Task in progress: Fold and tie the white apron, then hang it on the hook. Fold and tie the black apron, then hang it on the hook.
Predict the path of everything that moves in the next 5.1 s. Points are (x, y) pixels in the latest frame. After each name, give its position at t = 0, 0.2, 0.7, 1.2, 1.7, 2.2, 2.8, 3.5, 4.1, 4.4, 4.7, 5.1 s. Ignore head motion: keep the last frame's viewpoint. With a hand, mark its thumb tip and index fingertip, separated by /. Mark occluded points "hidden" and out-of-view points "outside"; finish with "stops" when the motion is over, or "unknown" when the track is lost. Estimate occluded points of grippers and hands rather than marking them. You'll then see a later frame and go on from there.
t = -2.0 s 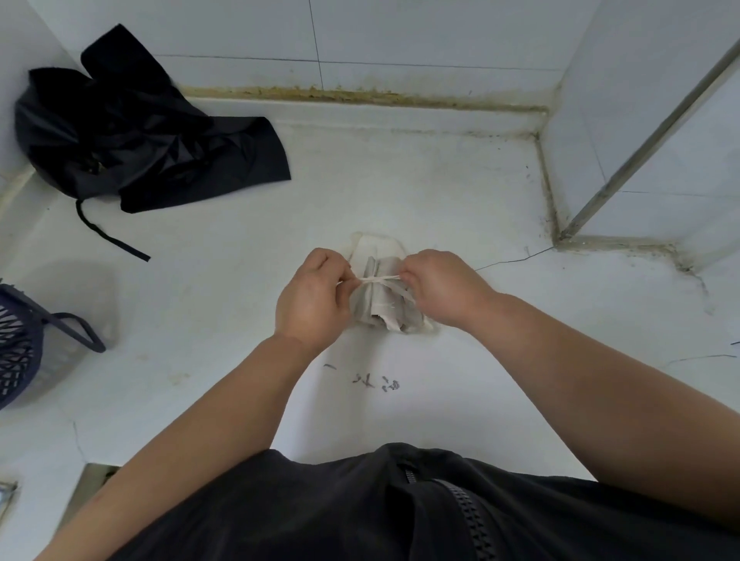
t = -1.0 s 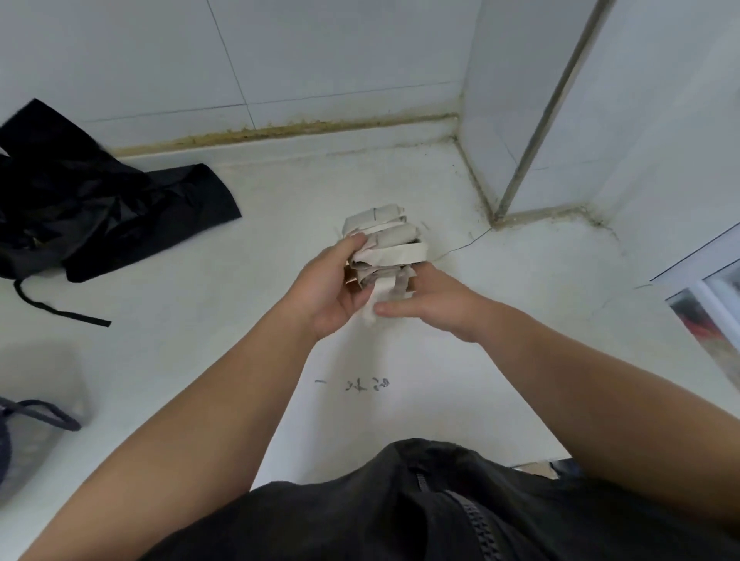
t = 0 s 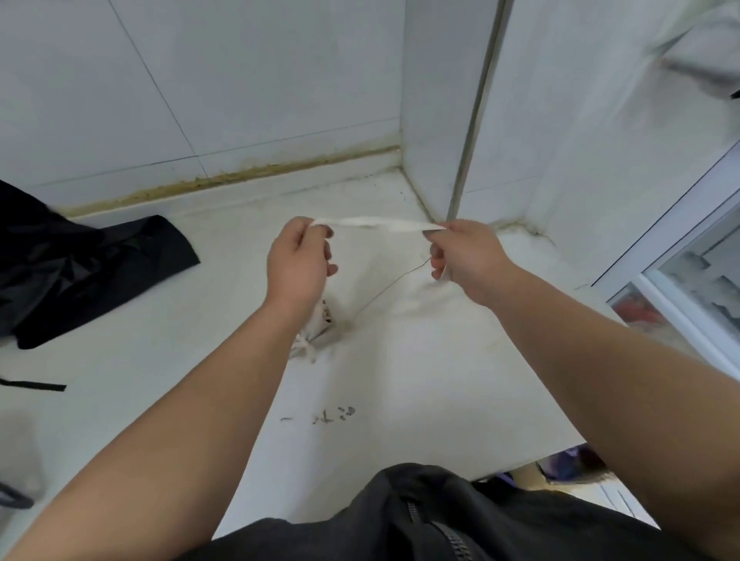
white apron: (314, 326) (375, 302) (620, 260) outside outside outside outside outside hidden hidden hidden hidden
black apron: (69, 266) (69, 266) (69, 266) (69, 266) (69, 266) (69, 266) (69, 266) (69, 266) (69, 266) (69, 266) (38, 263) (83, 273)
left hand: (323, 232)/(333, 240) (384, 188)/(395, 203) (652, 12)/(679, 30) unknown
right hand: (420, 237)/(421, 239) (504, 169)/(518, 182) outside outside unknown

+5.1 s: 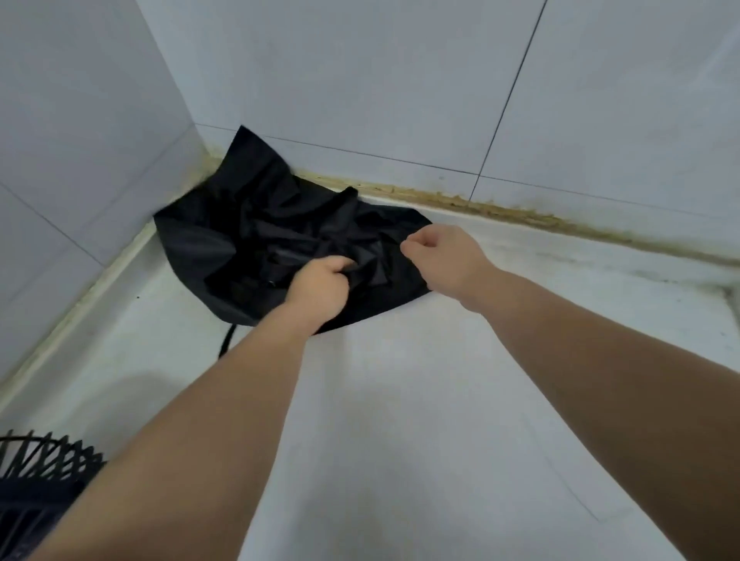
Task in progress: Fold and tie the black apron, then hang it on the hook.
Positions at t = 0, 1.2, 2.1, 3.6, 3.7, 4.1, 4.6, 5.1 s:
black apron: (289, 241) outside hidden hidden hidden hidden hidden outside
left hand: (335, 277)/(356, 267) outside unknown
right hand: (403, 236)/(403, 246) outside unknown

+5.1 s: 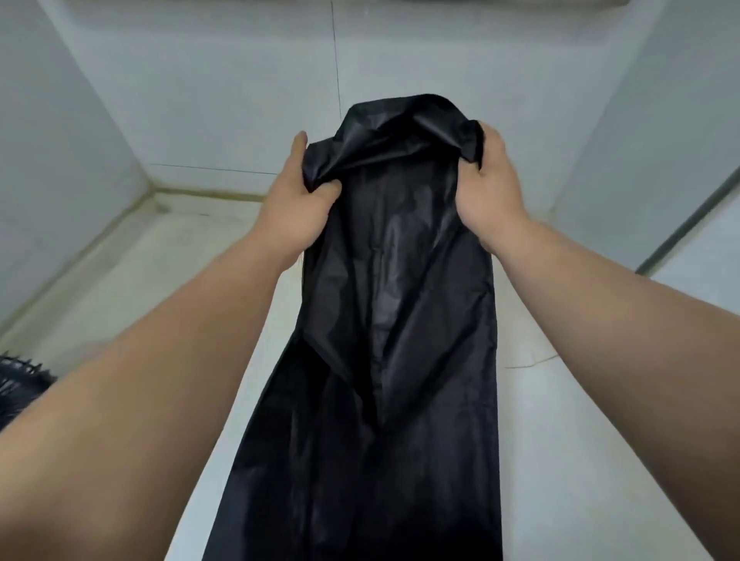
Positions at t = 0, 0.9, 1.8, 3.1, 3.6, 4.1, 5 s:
black apron: (387, 347) (361, 399) (368, 348) (367, 335) (366, 334) (365, 347) (366, 387)
left hand: (335, 186)/(297, 138) (314, 329)/(314, 312) (307, 286)/(318, 258) (315, 251)/(327, 256) (300, 246)/(318, 253) (320, 253)/(332, 239) (391, 340)/(389, 313)
right hand: (459, 146)/(459, 124) (350, 333)/(355, 304) (417, 256)/(454, 249) (350, 273)/(356, 287) (349, 271)/(353, 284) (362, 265)/(366, 275) (399, 300)/(394, 319)

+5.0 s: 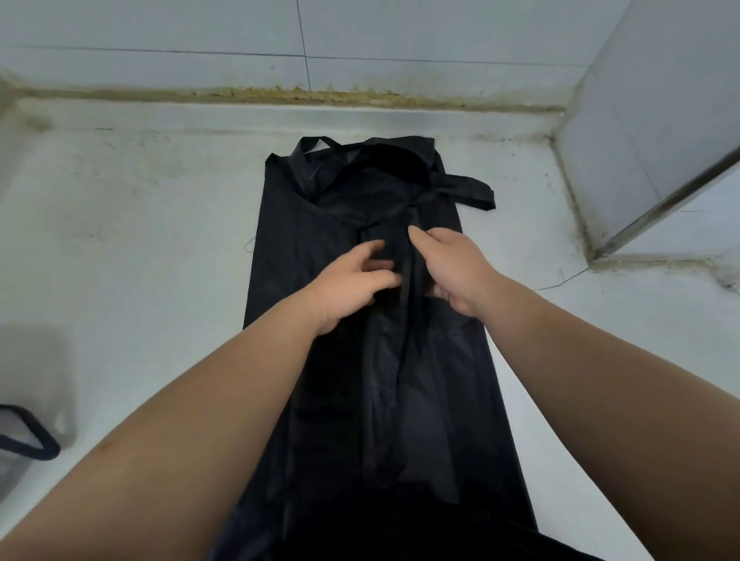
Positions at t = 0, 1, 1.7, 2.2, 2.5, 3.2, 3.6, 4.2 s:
black apron: (376, 335) (361, 332) (358, 312) (359, 310) (356, 328) (354, 400) (361, 409) (350, 400)
left hand: (402, 277)/(390, 242) (347, 238)/(347, 240) (343, 250)/(343, 230) (321, 229)/(318, 191) (333, 298)/(324, 286) (355, 517)/(313, 503) (364, 516)/(362, 537) (352, 557)/(355, 477)
right hand: (407, 224)/(402, 250) (388, 239)/(395, 257) (381, 227)/(386, 217) (390, 240)/(398, 210) (370, 335)/(399, 341) (360, 526)/(407, 530) (370, 550)/(408, 552) (365, 521)/outside

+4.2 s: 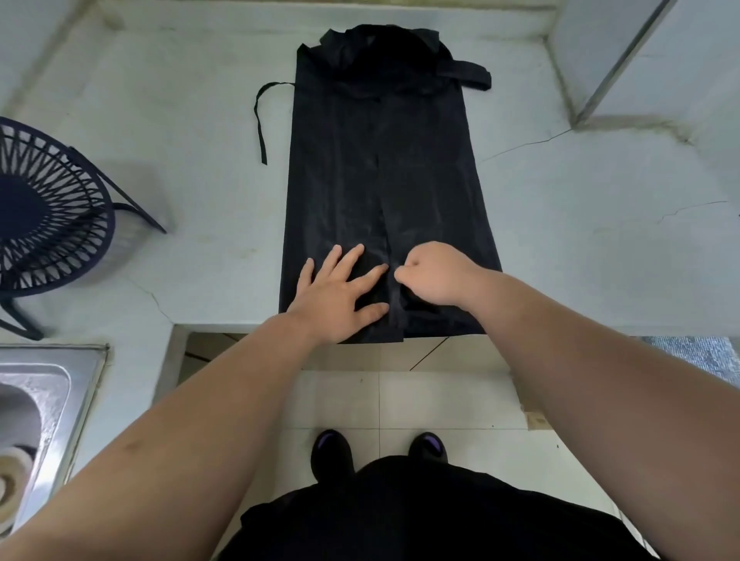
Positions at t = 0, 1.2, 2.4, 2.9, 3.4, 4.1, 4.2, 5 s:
black apron: (384, 185) (383, 191) (394, 177) (391, 154) (390, 154) (392, 167) (391, 163) (413, 180)
left hand: (386, 301)/(385, 259) (360, 255)/(334, 217) (332, 86)/(331, 77) (325, 40)/(330, 47) (338, 78)/(325, 71) (272, 108)/(269, 105) (291, 99)/(286, 84) (361, 267)/(350, 247)
right hand: (396, 268)/(414, 285) (424, 248)/(448, 218) (420, 68)/(425, 69) (417, 57)/(426, 66) (400, 80)/(396, 78) (492, 102)/(497, 85) (480, 99)/(484, 78) (473, 233)/(472, 216)

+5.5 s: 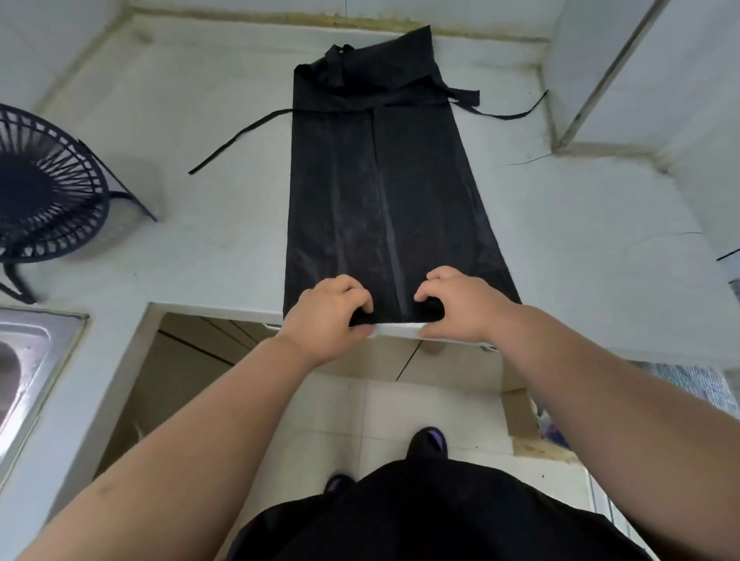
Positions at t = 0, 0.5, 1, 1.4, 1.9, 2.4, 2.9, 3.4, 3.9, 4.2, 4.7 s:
black apron: (384, 191) (378, 205) (377, 204) (376, 204) (383, 200) (387, 202) (383, 196) (378, 176) (376, 175) (376, 167) (390, 179)
left hand: (373, 325)/(369, 305) (365, 319)/(367, 319) (366, 326)/(374, 326) (350, 310)/(360, 302) (293, 269)/(303, 260) (264, 279)/(292, 259) (289, 281)/(297, 289) (267, 263)/(270, 287) (358, 286)/(349, 256) (349, 282)/(343, 252) (317, 260)/(321, 263)
right hand: (416, 333)/(411, 298) (413, 325)/(415, 305) (412, 293)/(409, 304) (422, 301)/(408, 299) (486, 272)/(475, 258) (496, 263)/(474, 260) (474, 273)/(492, 289) (480, 260)/(493, 286) (411, 290)/(414, 259) (432, 255)/(442, 270) (469, 255)/(483, 254)

